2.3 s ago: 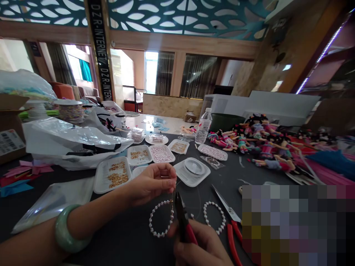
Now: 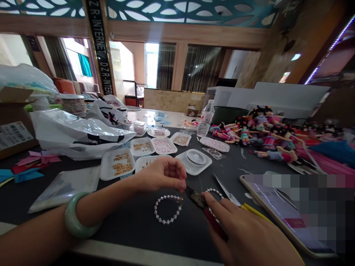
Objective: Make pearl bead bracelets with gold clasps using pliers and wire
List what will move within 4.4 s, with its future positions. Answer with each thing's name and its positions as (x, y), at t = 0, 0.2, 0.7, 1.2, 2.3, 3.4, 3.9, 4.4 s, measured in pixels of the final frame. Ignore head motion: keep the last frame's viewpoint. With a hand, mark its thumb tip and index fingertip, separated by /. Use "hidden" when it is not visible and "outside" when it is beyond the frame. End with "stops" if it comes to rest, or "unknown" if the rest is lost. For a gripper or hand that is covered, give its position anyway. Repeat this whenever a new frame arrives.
red and black handled pliers: (206, 209) (204, 207) (202, 199) (202, 195) (205, 193) (206, 194) stops
left hand: (188, 189)/(182, 179) (189, 188)/(182, 179) (189, 187)/(183, 180) (188, 182)/(184, 178) stops
right hand: (214, 218)/(202, 195) (216, 215)/(199, 193) (219, 206)/(198, 189) (213, 203)/(198, 186) (213, 199)/(197, 183) (213, 200)/(196, 182) (212, 201)/(197, 184) (211, 205)/(197, 188)

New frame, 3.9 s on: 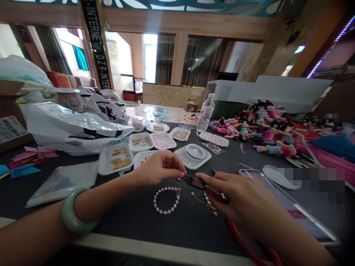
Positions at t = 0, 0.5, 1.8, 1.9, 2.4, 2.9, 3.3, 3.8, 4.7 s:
red and black handled pliers: (205, 188) (206, 189) (207, 192) (207, 192) (205, 193) (206, 194) (206, 194) (206, 196) (213, 198)
left hand: (186, 177)/(183, 172) (186, 178)/(184, 174) (188, 183)/(188, 172) (188, 186)/(188, 172) (186, 183)/(187, 173) (186, 184)/(188, 174) (185, 183)/(187, 174) (187, 184)/(187, 175) (191, 190)/(191, 180)
right hand: (210, 194)/(196, 178) (210, 198)/(196, 182) (204, 204)/(186, 193) (203, 203)/(187, 192) (203, 206)/(185, 189) (204, 206)/(185, 193) (203, 207)/(185, 194) (205, 211)/(187, 199) (213, 216)/(205, 203)

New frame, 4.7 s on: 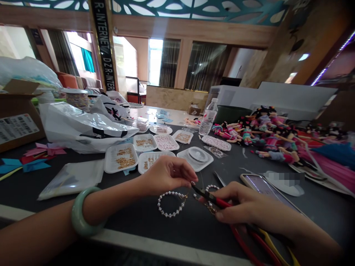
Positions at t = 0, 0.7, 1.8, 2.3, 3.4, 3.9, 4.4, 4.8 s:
pearl bracelet with gold clasp: (171, 204) (171, 205) (171, 203) (171, 203) (169, 201) (169, 202) (168, 197) (168, 196)
red and black handled pliers: (215, 199) (215, 202) (218, 192) (214, 199) (203, 225) (200, 225) (198, 198) (196, 196)
left hand: (195, 190)/(195, 181) (192, 189)/(195, 181) (190, 185)/(190, 179) (190, 184)/(189, 175) (189, 185)/(188, 179) (190, 185)/(188, 179) (188, 176)/(186, 170) (189, 173)/(185, 166)
right hand: (215, 216)/(207, 204) (214, 217)/(201, 211) (213, 204)/(208, 201) (209, 211)/(197, 201) (201, 247)/(194, 236) (196, 251)/(196, 244) (194, 205)/(187, 202) (191, 204)/(184, 203)

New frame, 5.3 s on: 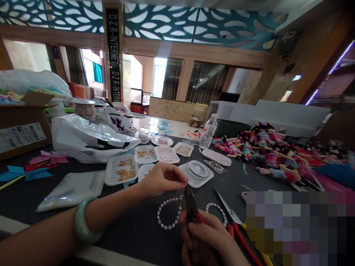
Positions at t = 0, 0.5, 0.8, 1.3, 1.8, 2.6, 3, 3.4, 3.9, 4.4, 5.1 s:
right hand: (188, 222)/(180, 221) (187, 220)/(180, 221) (187, 219)/(181, 219) (187, 220)/(180, 218) (188, 227)/(179, 224) (188, 226)/(180, 223) (188, 225)/(180, 222) (191, 228)/(182, 223) (192, 229)/(179, 225) (191, 224)/(180, 225) (190, 221)/(180, 226)

